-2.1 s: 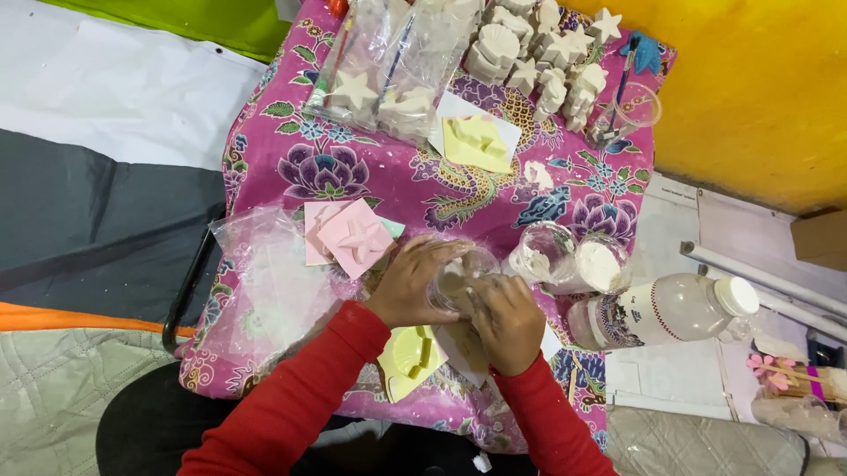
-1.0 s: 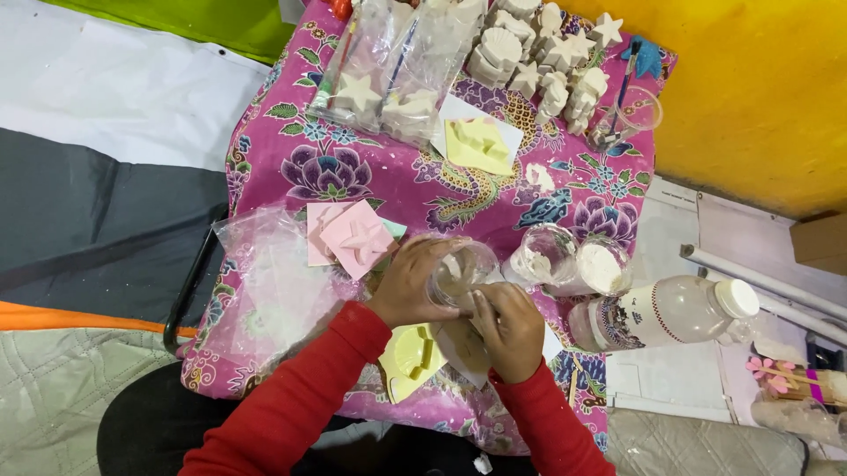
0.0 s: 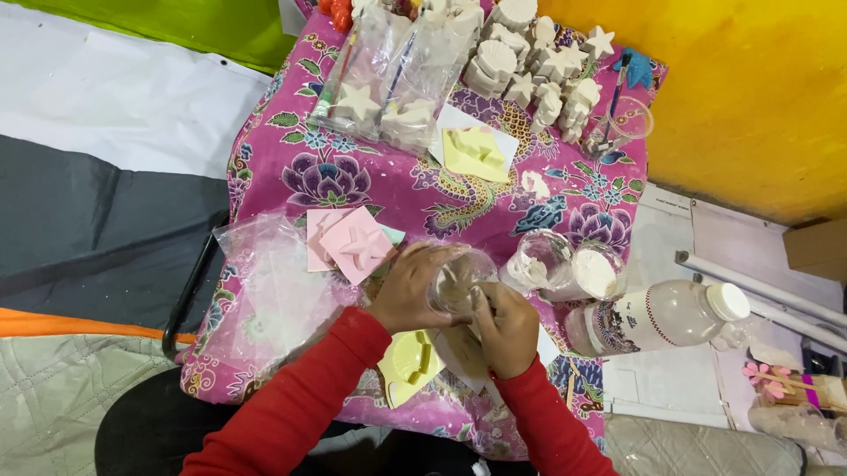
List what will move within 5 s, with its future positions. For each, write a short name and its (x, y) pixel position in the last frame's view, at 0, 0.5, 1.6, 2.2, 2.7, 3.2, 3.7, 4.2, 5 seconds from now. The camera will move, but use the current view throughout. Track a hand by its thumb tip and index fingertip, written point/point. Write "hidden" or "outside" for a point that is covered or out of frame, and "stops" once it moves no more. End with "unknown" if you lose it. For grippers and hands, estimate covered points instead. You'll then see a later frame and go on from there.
clear plastic mixing cup: (461, 282) (460, 280) (440, 250) (437, 253) (419, 327) (422, 358) (421, 352) (426, 352) (458, 268)
thin stirring spoon: (464, 290) (470, 272) (449, 240) (453, 253) (432, 335) (420, 374) (428, 368) (440, 365) (472, 279)
left hand: (458, 310)/(460, 253) (455, 309)/(455, 252) (452, 275)/(457, 204) (434, 275)/(474, 207) (369, 358)/(484, 298) (366, 386)/(482, 337) (362, 378)/(486, 326) (372, 378)/(490, 325) (468, 315)/(465, 225)
right hand: (477, 290)/(473, 296) (483, 278)/(485, 290) (452, 234)/(452, 234) (472, 254)/(473, 263) (449, 354)/(442, 340) (432, 412)/(423, 393) (433, 408)/(432, 394) (454, 389)/(448, 376) (479, 276)/(482, 280)

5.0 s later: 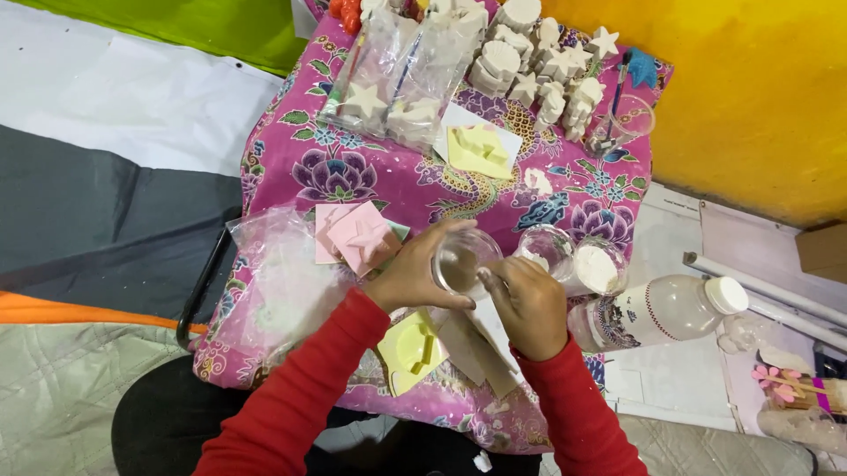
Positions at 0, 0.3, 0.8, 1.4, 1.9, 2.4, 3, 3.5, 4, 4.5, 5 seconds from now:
thin stirring spoon: (478, 274) (468, 265) (463, 269) (468, 270) (468, 271) (464, 264) (464, 269) (469, 266) (464, 260) (466, 262) (470, 263)
left hand: (475, 309)/(472, 221) (472, 297)/(463, 229) (474, 289)/(451, 250) (471, 293)/(463, 235) (470, 290)/(462, 231) (468, 289)/(457, 230) (462, 292)/(460, 229) (453, 289)/(453, 225) (473, 281)/(461, 218) (470, 283)/(463, 219) (451, 295)/(468, 231)
right hand: (485, 270)/(488, 275) (476, 267)/(474, 267) (474, 274)/(471, 275) (481, 274)/(478, 275) (469, 270)/(473, 275) (477, 268)/(469, 271) (472, 284)/(474, 287) (475, 276)/(480, 280) (469, 276)/(472, 277) (467, 279)/(472, 285) (473, 278)/(475, 284)

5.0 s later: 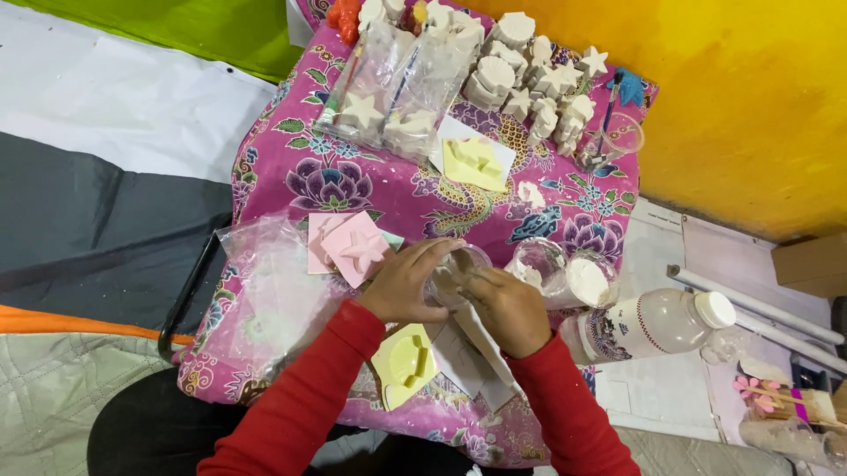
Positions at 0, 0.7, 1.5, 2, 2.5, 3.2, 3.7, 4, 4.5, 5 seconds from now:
thin stirring spoon: (462, 275) (465, 280) (474, 286) (479, 284) (480, 291) (482, 289) (477, 290) (475, 287) (468, 293) (467, 282)
left hand: (443, 306)/(461, 244) (440, 306)/(457, 245) (469, 303)/(469, 246) (474, 303)/(469, 252) stops
right hand: (465, 290)/(467, 296) (470, 290)/(474, 293) (488, 285)/(483, 288) (493, 288)/(484, 292) (492, 291)/(490, 298) (495, 296)/(488, 296) (486, 296)/(483, 303) (487, 294)/(480, 295) (482, 298)/(474, 298) (469, 283)/(474, 292)

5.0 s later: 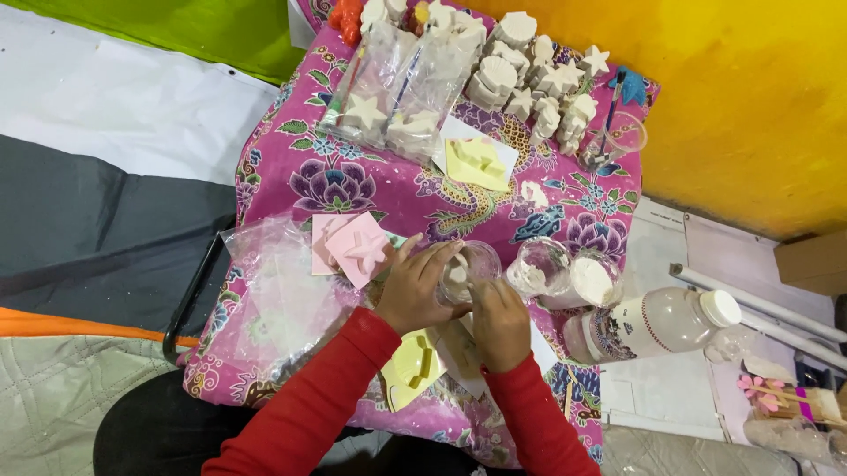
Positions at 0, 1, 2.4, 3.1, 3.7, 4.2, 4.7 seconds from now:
left hand: (480, 303)/(462, 243) (474, 305)/(459, 241) (462, 306)/(463, 247) (468, 306)/(462, 245) (473, 302)/(457, 243) (477, 304)/(460, 244) (468, 301)/(457, 242)
right hand: (471, 282)/(476, 291) (473, 295)/(470, 303) (490, 288)/(486, 293) (491, 284)/(484, 285) (471, 281)/(466, 281) (472, 275)/(467, 277) (478, 285)/(480, 288)

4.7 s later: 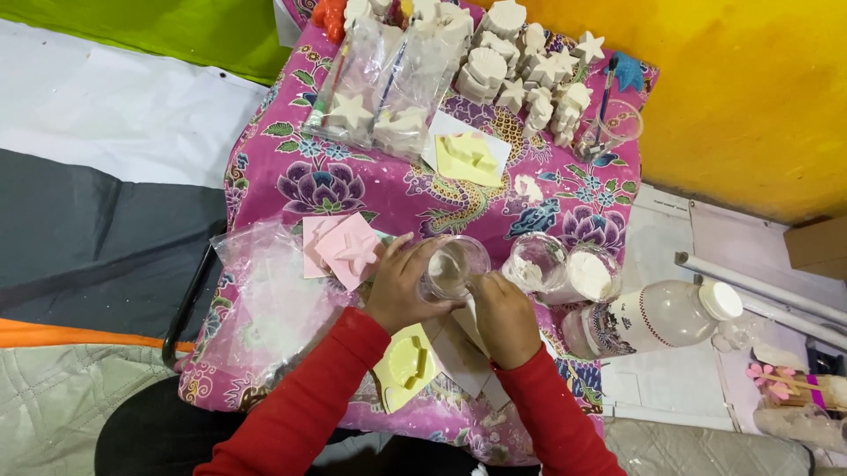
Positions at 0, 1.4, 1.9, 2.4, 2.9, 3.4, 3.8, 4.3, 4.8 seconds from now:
left hand: (460, 299)/(446, 239) (463, 297)/(449, 241) (463, 297)/(450, 243) (468, 303)/(457, 246) (467, 308)/(463, 257) (470, 310)/(462, 254) (468, 309)/(462, 256) (464, 303)/(455, 247) (469, 306)/(460, 247)
right hand: (470, 283)/(472, 285) (485, 283)/(476, 282) (485, 282)/(475, 282) (484, 276)/(478, 281) (463, 303)/(464, 306) (485, 277)/(478, 279) (467, 290)/(465, 299) (499, 289)/(485, 285) (486, 288)/(473, 284)

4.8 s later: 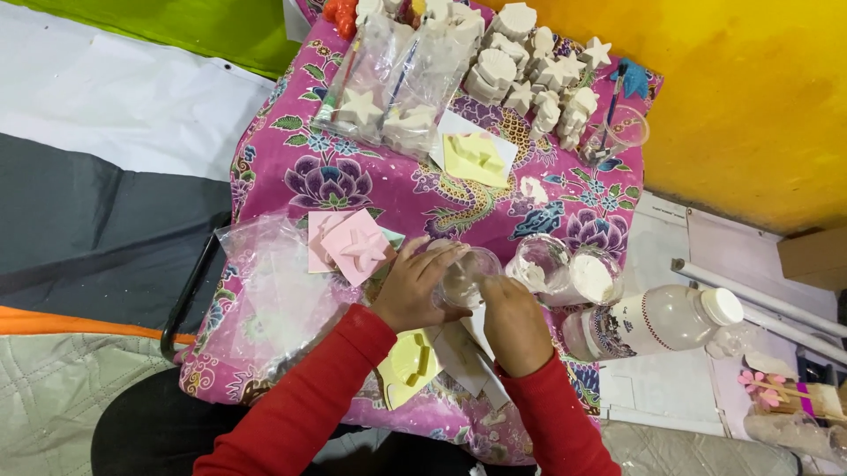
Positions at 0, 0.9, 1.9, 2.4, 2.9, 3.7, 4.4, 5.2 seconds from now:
clear plastic mixing cup: (468, 278) (459, 275) (460, 273) (463, 275) (465, 280) (463, 275) (437, 253) (412, 230)
yellow silicone mold: (409, 364) (409, 364) (409, 364) (409, 364) (409, 364) (409, 364) (409, 364) (412, 338)
left hand: (474, 307)/(468, 247) (462, 310)/(457, 244) (449, 304)/(451, 247) (457, 309)/(457, 248) (467, 309)/(472, 251) (459, 305)/(460, 245) (447, 283)/(424, 219) (435, 264)/(391, 200)
right hand: (491, 289)/(479, 284) (475, 283)/(459, 283) (490, 285)/(477, 284) (481, 288)/(474, 293) (485, 280)/(483, 284) (504, 288)/(487, 279) (491, 297)/(501, 280) (427, 330)/(437, 317)

